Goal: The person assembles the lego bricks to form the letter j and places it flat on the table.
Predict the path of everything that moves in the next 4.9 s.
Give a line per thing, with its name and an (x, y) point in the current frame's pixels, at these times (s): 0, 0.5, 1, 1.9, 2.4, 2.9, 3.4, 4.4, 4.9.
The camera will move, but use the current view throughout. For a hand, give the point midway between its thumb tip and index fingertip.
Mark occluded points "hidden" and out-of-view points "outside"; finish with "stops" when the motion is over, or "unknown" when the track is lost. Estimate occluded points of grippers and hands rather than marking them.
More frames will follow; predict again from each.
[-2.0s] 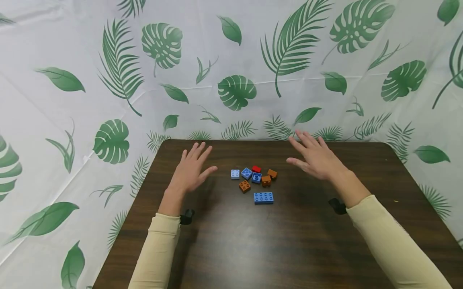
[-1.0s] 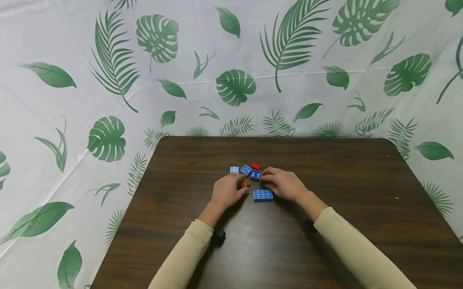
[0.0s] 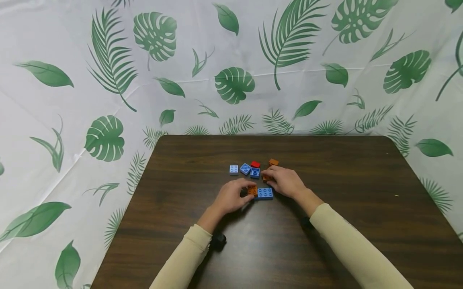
orange square lego brick: (266, 177) (266, 177) (266, 177) (272, 187) stops
right hand: (266, 179) (267, 178) (267, 177) (273, 187) (273, 191) (272, 192) (271, 191) (278, 168) (282, 170)

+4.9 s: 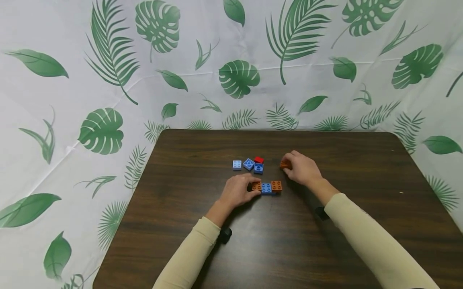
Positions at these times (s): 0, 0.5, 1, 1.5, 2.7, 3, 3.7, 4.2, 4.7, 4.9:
orange square lego brick: (285, 165) (288, 164) (281, 172) (277, 181) stops
right hand: (286, 166) (288, 167) (283, 176) (279, 184) (279, 187) (278, 187) (279, 187) (279, 187) (281, 183) (278, 172)

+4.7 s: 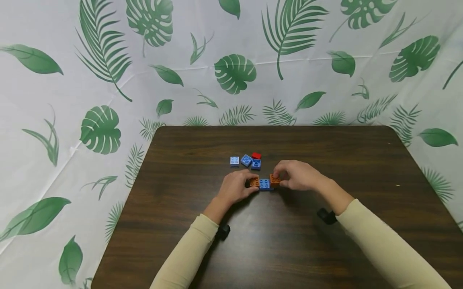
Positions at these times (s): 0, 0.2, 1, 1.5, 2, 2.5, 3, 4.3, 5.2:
orange square lego brick: (255, 183) (254, 183) (254, 182) (254, 182) (254, 180) (254, 180) (254, 180) (248, 193) (248, 193)
blue square lego brick: (256, 165) (256, 165) (256, 165) (256, 164) (270, 160) (284, 157) (278, 165) (271, 188) (270, 188)
left hand: (261, 182) (261, 182) (261, 182) (261, 182) (260, 180) (261, 180) (260, 180) (255, 194) (255, 193)
right hand: (279, 179) (276, 169) (262, 164) (262, 164) (273, 159) (283, 156) (279, 165) (271, 190) (269, 191)

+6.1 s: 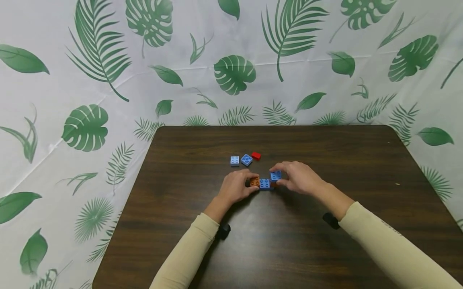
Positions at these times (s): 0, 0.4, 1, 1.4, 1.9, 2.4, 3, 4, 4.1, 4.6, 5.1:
blue square lego brick: (246, 160) (246, 160) (246, 160) (246, 160) (246, 167) (259, 158) (277, 159) (277, 174) stops
right hand: (275, 177) (275, 175) (261, 165) (247, 165) (246, 170) (257, 161) (279, 163) (281, 178) stops

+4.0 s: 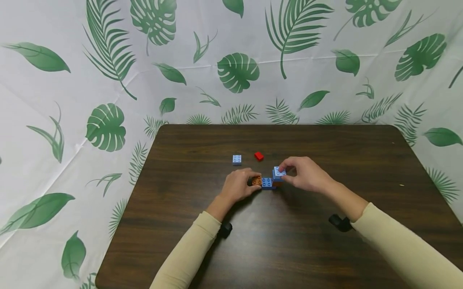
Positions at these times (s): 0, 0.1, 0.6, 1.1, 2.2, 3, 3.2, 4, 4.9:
light blue square lego brick: (237, 160) (237, 160) (237, 160) (237, 160) (237, 160) (237, 160) (237, 160) (245, 164) (267, 152)
right hand: (283, 176) (283, 176) (282, 176) (283, 176) (281, 177) (248, 159) (243, 158) (247, 164) (268, 153)

